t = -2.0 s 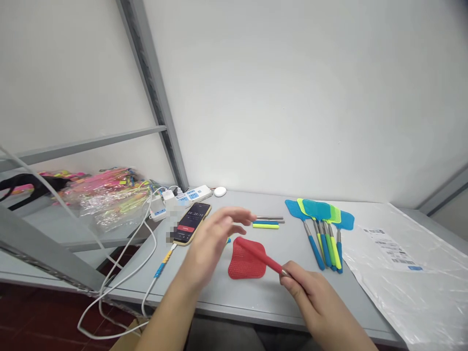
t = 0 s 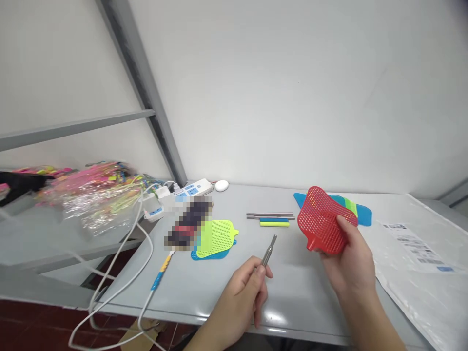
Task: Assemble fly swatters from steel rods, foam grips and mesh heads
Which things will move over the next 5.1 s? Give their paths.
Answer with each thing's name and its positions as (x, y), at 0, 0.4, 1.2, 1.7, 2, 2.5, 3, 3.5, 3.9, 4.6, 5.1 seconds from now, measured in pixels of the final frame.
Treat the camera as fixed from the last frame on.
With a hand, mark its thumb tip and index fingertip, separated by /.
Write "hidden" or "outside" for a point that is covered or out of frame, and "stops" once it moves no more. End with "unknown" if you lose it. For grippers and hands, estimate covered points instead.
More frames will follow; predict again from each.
telescopic steel rod with red grip: (265, 259) (282, 264) (281, 285) (288, 269) (314, 292) (341, 330) (353, 314) (332, 294) (354, 287) (359, 277) (368, 286)
red mesh swatter head: (325, 220) (335, 229) (328, 234) (342, 233) (362, 257) (411, 253) (466, 214) outside hidden hidden hidden
left hand: (263, 265)/(271, 281) (279, 268)/(285, 285) (278, 273)/(293, 303) (291, 281)/(283, 296) (331, 300)/(324, 327) (333, 314)/(332, 346) (345, 320)/outside (313, 329)/outside (295, 322)/(275, 345) (259, 289)/(249, 288) (274, 299)/(267, 298)
right hand: (336, 216)/(329, 214) (347, 231)/(338, 224) (337, 237)/(326, 232) (340, 239)/(330, 238) (334, 271)/(331, 288) (372, 266)/(355, 273) (388, 266)/(363, 272) (378, 251)/(354, 255) (449, 236)/(419, 240) (460, 258)/(428, 267) (422, 278)/(398, 281)

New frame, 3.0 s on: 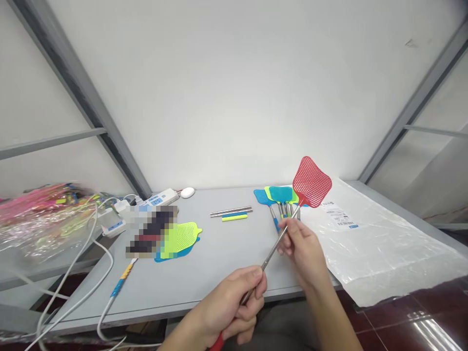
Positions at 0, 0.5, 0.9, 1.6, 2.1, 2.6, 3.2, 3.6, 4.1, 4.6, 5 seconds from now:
telescopic steel rod with red grip: (266, 262) (204, 307) (216, 269) (247, 254) (254, 253) (262, 254) (236, 262) (236, 264) (305, 219) (295, 220) (291, 224)
red mesh swatter head: (312, 182) (316, 152) (373, 153) hidden hidden (390, 216) (329, 237) (297, 234) (307, 172) (294, 191) (287, 192)
left hand: (262, 268)/(262, 295) (237, 278)/(231, 309) (231, 281)/(217, 303) (210, 268)/(204, 271) (220, 271)/(218, 274) (216, 270)/(213, 271) (222, 270)/(219, 273) (237, 266)/(234, 276) (293, 224)/(294, 230) (285, 227)/(285, 225) (292, 235)/(293, 226)
right hand: (286, 225)/(278, 234) (275, 215)/(269, 223) (317, 198)/(309, 205) (322, 211)/(311, 222) (304, 228)/(296, 235) (355, 223)/(343, 231) (306, 233)/(285, 229) (271, 236)/(253, 232) (297, 207)/(295, 218) stops

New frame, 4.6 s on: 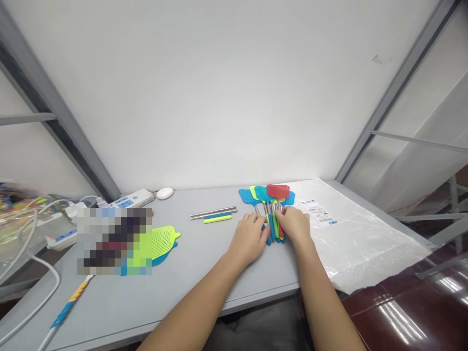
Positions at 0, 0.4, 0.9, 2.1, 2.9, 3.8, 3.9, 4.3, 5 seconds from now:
neon yellow foam grip: (217, 218) (217, 218) (217, 218) (216, 234) (200, 246) (204, 251) (205, 251) (202, 248) (166, 268)
telescopic steel rod: (214, 213) (214, 213) (214, 213) (208, 218) (203, 204) (192, 226) (191, 228) (195, 226) (203, 238)
left hand: (269, 228)/(270, 226) (277, 236)/(277, 227) (280, 239)/(277, 228) (208, 241)/(209, 238) (205, 246)/(211, 253) (208, 250)/(215, 257) (209, 250)/(215, 256) (205, 248)/(210, 257) (125, 231)/(163, 236)
right hand: (281, 211)/(281, 219) (279, 210)/(280, 219) (280, 212)/(281, 220) (207, 217)/(208, 212) (207, 194)/(201, 193) (198, 219)/(190, 225) (196, 223)/(186, 232) (189, 219)/(183, 225) (227, 199)/(208, 232)

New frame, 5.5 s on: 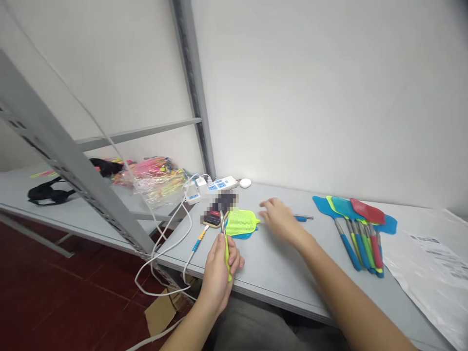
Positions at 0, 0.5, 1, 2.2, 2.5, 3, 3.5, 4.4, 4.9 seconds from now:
neon yellow foam grip: (227, 259) (269, 256) (262, 258) (270, 266) (269, 266) (262, 275) (272, 295) hidden hidden
telescopic steel rod: (222, 220) (261, 219) (248, 222) (275, 226) (273, 226) (270, 231) (282, 248) (280, 228) (303, 249)
neon yellow mesh swatter head: (242, 221) (242, 221) (241, 221) (283, 190) (284, 190) (282, 187) (303, 191) (325, 192) (370, 229)
left hand: (225, 233)/(234, 245) (267, 227)/(270, 234) (252, 225)/(260, 238) (272, 233)/(281, 247) (269, 232)/(280, 246) (264, 234)/(277, 250) (271, 244)/(288, 270) (279, 239)/(277, 250) (324, 262)/(322, 280)
right hand: (262, 210)/(259, 208) (277, 212)/(280, 214) (256, 228)/(251, 215) (283, 195)/(279, 193) (283, 194)/(279, 193) (282, 196)/(276, 192) (297, 206)/(290, 196) (301, 210)/(293, 208) (320, 248)/(312, 245)

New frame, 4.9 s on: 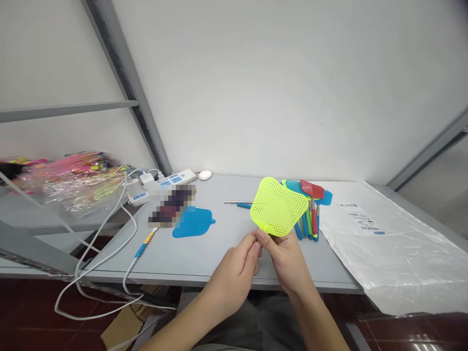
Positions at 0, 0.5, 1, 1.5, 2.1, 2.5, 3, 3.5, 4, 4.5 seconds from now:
neon yellow foam grip: hidden (229, 332) (237, 333) hidden hidden hidden (129, 230) (180, 239) (218, 249) (183, 244)
telescopic steel rod: (245, 235) (269, 256) (278, 222) (298, 212) (338, 216) (362, 238) (313, 235) (331, 243) (333, 241) (296, 243)
neon yellow mesh swatter head: (279, 208) (300, 194) (313, 144) (360, 123) outside outside outside outside outside outside
left hand: (262, 243)/(262, 260) (263, 254)/(272, 279) (265, 251)/(267, 279) (265, 263)/(260, 293) (256, 262)/(246, 278) (233, 282)/(226, 292) (192, 239)/(189, 235) (189, 247)/(183, 241) (226, 249)/(217, 251) (194, 236)/(186, 242)
right hand: (258, 231)/(253, 229) (279, 230)/(268, 238) (285, 208)/(273, 222) (308, 200)/(292, 209) (334, 219)/(315, 221) (395, 224)/(377, 224) (369, 232)/(350, 233) (408, 240)/(392, 240) (329, 235)/(316, 234) (417, 231)/(415, 240)

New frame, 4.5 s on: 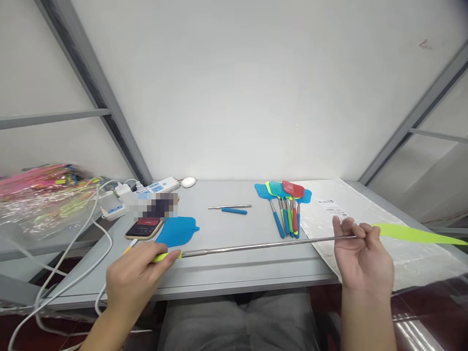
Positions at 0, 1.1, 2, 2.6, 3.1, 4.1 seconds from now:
neon yellow foam grip: (162, 256) (189, 243) (265, 200) (283, 221) (292, 215) (289, 218)
telescopic steel rod: (274, 244) (234, 233) (270, 190) (286, 200) (291, 200) (283, 201)
neon yellow mesh swatter head: (420, 235) (308, 220) (279, 165) (286, 186) (291, 184) (278, 187)
left hand: (174, 248)/(166, 254) (190, 237)/(186, 250) (268, 198)/(270, 214) (284, 207)/(280, 204) unknown
right hand: (375, 222)/(373, 230) (295, 218)/(283, 208) (276, 205)/(272, 207) (293, 220)/(292, 213) (290, 218)/(290, 212) (242, 213)/(240, 212)

